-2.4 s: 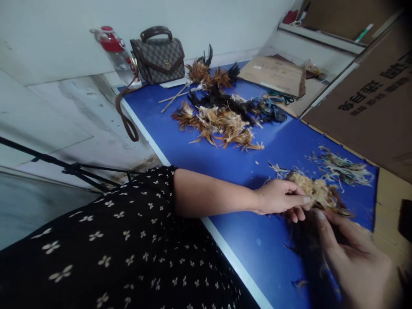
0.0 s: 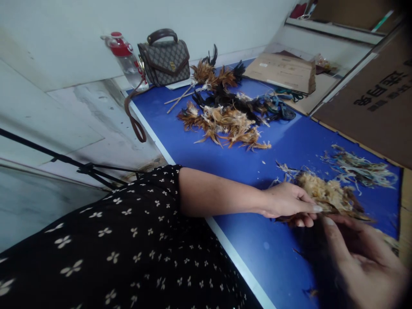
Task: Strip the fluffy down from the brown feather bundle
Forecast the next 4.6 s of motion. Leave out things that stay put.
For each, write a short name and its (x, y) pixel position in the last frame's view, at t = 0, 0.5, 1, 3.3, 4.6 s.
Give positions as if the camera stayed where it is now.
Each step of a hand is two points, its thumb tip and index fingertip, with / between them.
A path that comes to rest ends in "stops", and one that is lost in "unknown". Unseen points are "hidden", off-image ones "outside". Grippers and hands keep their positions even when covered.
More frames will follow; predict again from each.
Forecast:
brown feather bundle: (309, 215) (308, 216) (316, 211) (321, 219) (312, 214)
left hand: (333, 215)/(316, 215) (337, 216)/(316, 211) (332, 203)/(320, 203) (324, 218)/(319, 218) (323, 209)/(315, 208)
right hand: (323, 222)/(328, 218) (314, 219)/(322, 214) (318, 217)/(335, 204) unknown

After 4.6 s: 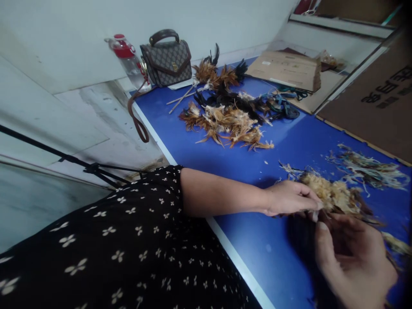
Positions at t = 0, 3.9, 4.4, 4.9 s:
brown feather bundle: (317, 215) (306, 240) (311, 247) (313, 241)
left hand: (328, 211)/(320, 209) (341, 247)/(322, 219) (341, 252)/(327, 230) (343, 242)/(326, 221)
right hand: (314, 228)/(331, 214) (345, 236)/(350, 233) (340, 230)/(341, 217) (327, 233)/(333, 225)

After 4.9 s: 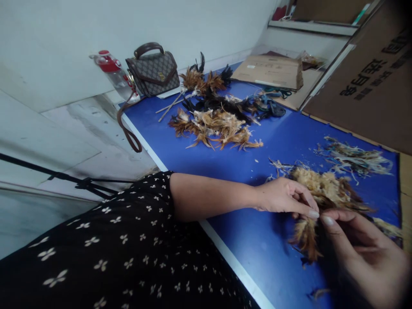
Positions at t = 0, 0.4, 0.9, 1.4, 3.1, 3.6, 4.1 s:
brown feather bundle: (306, 234) (301, 228) (292, 222) (306, 216) (326, 233) (310, 238) (314, 229)
left hand: (331, 230)/(317, 213) (324, 226)/(311, 208) (320, 227)/(307, 209) (316, 208)/(310, 207) (326, 221)/(319, 216) (315, 221)/(307, 218) (310, 210)/(330, 206)

